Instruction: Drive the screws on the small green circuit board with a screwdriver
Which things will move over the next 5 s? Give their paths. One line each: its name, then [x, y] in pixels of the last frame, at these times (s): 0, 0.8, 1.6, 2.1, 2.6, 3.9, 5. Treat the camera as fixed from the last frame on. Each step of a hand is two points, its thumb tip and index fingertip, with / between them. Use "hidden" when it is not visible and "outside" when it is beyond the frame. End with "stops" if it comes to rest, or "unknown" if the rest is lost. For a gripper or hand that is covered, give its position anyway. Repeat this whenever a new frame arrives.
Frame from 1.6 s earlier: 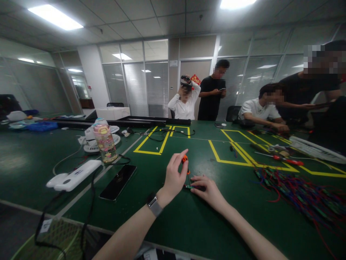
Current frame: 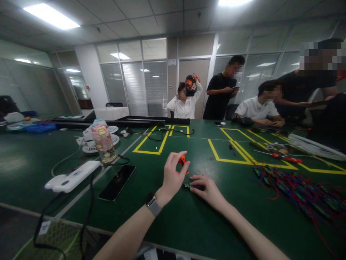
left hand: [186, 162]/[187, 153] [185, 161]/[187, 151] [183, 161]/[186, 151] [181, 160]/[183, 147] [184, 160]/[187, 150] stops

